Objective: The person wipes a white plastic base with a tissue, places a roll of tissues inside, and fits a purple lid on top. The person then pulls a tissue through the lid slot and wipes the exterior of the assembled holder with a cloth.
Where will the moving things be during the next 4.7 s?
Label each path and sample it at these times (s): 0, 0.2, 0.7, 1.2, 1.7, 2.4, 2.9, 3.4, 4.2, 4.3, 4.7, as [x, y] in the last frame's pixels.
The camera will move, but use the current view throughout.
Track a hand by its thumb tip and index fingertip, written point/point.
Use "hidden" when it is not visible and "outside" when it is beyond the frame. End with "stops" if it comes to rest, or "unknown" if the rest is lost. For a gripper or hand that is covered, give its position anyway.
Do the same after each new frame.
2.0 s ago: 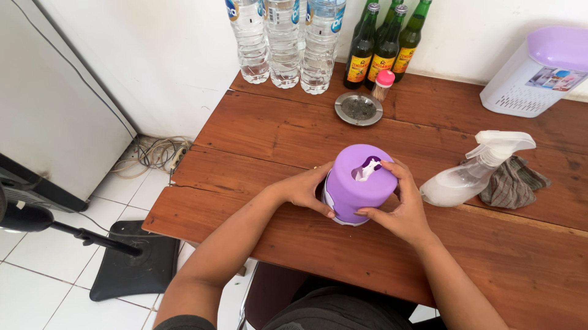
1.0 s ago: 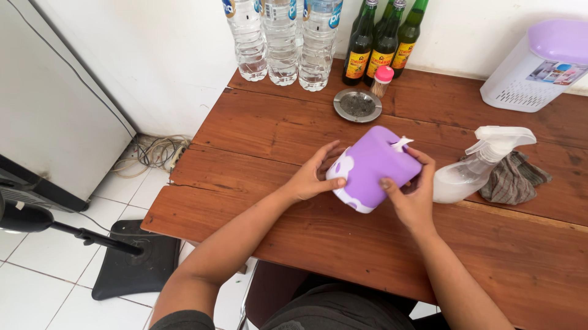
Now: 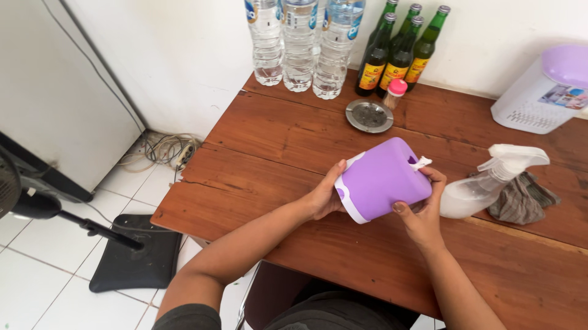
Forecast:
purple tissue holder with white base: [382, 181] [383, 179] [382, 174] [376, 165] [383, 184] [373, 194] [370, 197] [353, 194] [313, 139] [322, 148] [340, 179]
white tissue sheet: [421, 163] [423, 163] [423, 162] [419, 154] hidden hidden hidden hidden [314, 112] [326, 125] [350, 163]
left hand: [343, 158]/[363, 164] [348, 164]/[354, 156] [344, 157]/[353, 148] [328, 153]/[350, 140] [351, 219]/[349, 142] [347, 221]/[351, 152] [352, 223]/[358, 157] [345, 232]/[359, 155] [320, 161]/[283, 99] [323, 171]/[299, 107] [329, 205]/[332, 138]
right hand: [396, 203]/[422, 169] [397, 202]/[424, 171] [388, 198]/[424, 169] [382, 195]/[422, 163] [423, 204]/[421, 151] [371, 232]/[402, 179] [367, 233]/[394, 179] [346, 215]/[360, 152] [323, 227]/[317, 201] [337, 218]/[333, 202] [425, 214]/[428, 214]

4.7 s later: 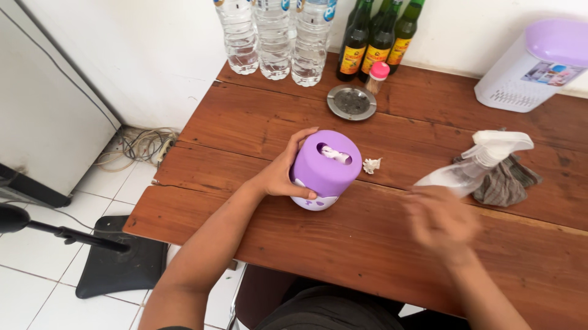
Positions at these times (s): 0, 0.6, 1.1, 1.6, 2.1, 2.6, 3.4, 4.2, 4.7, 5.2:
purple tissue holder with white base: [324, 171] [322, 169] [319, 173] [316, 173] [276, 131] [268, 131] [269, 124] [323, 178] [316, 178] [316, 176]
gray striped cloth: [504, 182] [504, 182] [506, 172] [457, 227] [270, 248] [356, 166] [297, 218] [345, 153] [343, 166] [392, 235]
white tissue sheet: [334, 154] [325, 153] [321, 157] [318, 155] [258, 112] [243, 117] [233, 117] [306, 156] [307, 157] [290, 153]
left hand: [314, 199]/[314, 128] [316, 191]/[313, 124] [316, 188]/[302, 160] [320, 193]/[327, 129] [276, 137]/[259, 84] [268, 133]/[242, 89] [258, 122]/[234, 85] [317, 187]/[321, 131] [316, 187]/[321, 132] [289, 186]/[316, 130]
right hand: [413, 202]/[416, 202] [478, 163]/[497, 141] [468, 164]/[486, 142] [429, 237]/[446, 229] [295, 269]/[279, 257] [368, 172]/[373, 170] [318, 248]/[301, 232] [352, 146]/[343, 140] [344, 181]/[349, 154] [481, 175]/[519, 159]

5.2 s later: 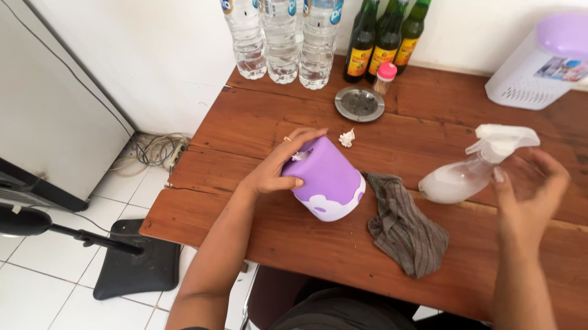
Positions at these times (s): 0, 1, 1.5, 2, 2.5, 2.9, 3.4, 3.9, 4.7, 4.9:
purple tissue holder with white base: [325, 179] [323, 186] [323, 187] [309, 188] [304, 180] [312, 180] [332, 190] [336, 197] [334, 208] [335, 206]
clear spray bottle: [469, 172] [421, 207] [420, 212] [416, 209] [417, 199] [446, 163] [454, 165] stops
white tissue sheet: [299, 156] [302, 162] [299, 167] [303, 166] [307, 165] [315, 164] [335, 175] [353, 171] [358, 178] [367, 182]
left hand: [298, 189]/[324, 133] [293, 195]/[332, 153] [292, 198]/[329, 160] [299, 199]/[335, 169] [306, 197]/[287, 124] [316, 204]/[300, 132] [328, 211]/[328, 155] [330, 214]/[331, 160] [342, 177]/[347, 168] [350, 181]/[347, 180]
right hand: [493, 175]/[533, 158] [374, 211]/[388, 202] [379, 216]/[392, 205] [369, 216]/[377, 202] [394, 189]/[399, 183] [458, 128]/[466, 115] [390, 186]/[397, 176] [372, 138]/[369, 142] [351, 190]/[357, 167] [359, 173]/[360, 181]

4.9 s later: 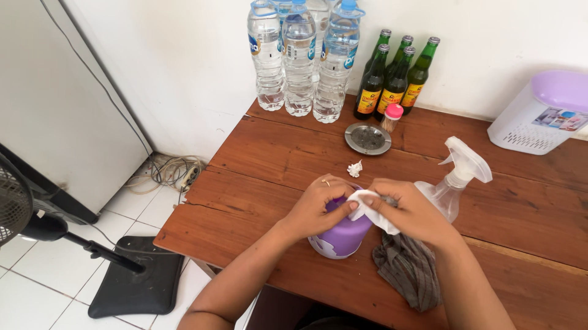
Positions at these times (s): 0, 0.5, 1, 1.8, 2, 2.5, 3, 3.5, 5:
purple tissue holder with white base: [341, 228] [345, 228] [346, 226] [341, 234] [341, 234] [344, 229] [343, 223] [355, 204] [351, 196]
white tissue sheet: [372, 209] [378, 199] [388, 189] [376, 218] [371, 212] [412, 206] [375, 207] [356, 229] [362, 213]
left hand: [356, 206]/[353, 206] [357, 213]/[351, 215] [354, 208]/[352, 175] [359, 237]/[355, 194] [357, 225]/[356, 192] [362, 204]/[363, 174] [364, 192]/[360, 179] [356, 185]/[354, 161] [343, 185]/[344, 155]
right hand: [365, 199]/[365, 208] [385, 170]/[378, 180] [401, 171]/[390, 164] [387, 199]/[392, 180] [391, 198]/[417, 164] [429, 208]/[422, 201] [349, 235]/[384, 208] [357, 233]/[377, 206] [366, 215]/[376, 191]

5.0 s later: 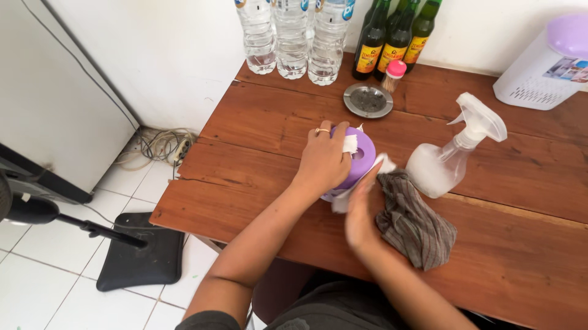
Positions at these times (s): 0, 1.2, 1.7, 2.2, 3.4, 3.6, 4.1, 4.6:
purple tissue holder with white base: [354, 165] [352, 170] [351, 173] [347, 179] [353, 185] [351, 185] [353, 187] [366, 176]
white tissue sheet: [365, 182] hidden [402, 139] [384, 149] [391, 148] [385, 150] [387, 148] [392, 137]
left hand: [344, 154]/[344, 121] [339, 158]/[348, 127] [331, 147]/[354, 144] [325, 150]/[360, 148] [326, 157]/[362, 150] [327, 155]/[362, 148] [350, 164]/[356, 135] [373, 184]/[349, 129]
right hand: [370, 184]/[379, 158] [393, 159]/[372, 148] [336, 218]/[391, 152] [336, 221]/[366, 169] [346, 226]/[384, 168] [352, 241]/[368, 174] [366, 215]/[361, 162] [398, 171]/[406, 137]

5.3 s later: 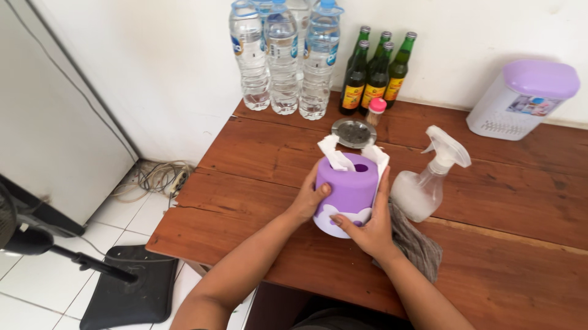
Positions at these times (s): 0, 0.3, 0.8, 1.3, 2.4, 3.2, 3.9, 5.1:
purple tissue holder with white base: [346, 194] [344, 193] [338, 198] [347, 198] [347, 202] [328, 190] [340, 190] [353, 196]
white tissue sheet: [377, 160] [375, 161] [357, 172] [376, 159] [378, 170] [335, 179] [352, 182] [391, 158]
left hand: [327, 187]/[333, 157] [333, 181]/[332, 155] [339, 184]/[334, 157] [344, 202]/[331, 158] [333, 190]/[342, 165] [336, 183]/[324, 148] [334, 174]/[333, 157] [350, 207]/[333, 149]
right hand: [335, 217]/[386, 168] [344, 208]/[375, 170] [341, 210]/[340, 186] [369, 199]/[380, 165] [349, 207]/[391, 167] [326, 212]/[335, 180] [346, 211]/[346, 181] [394, 184]/[393, 164]

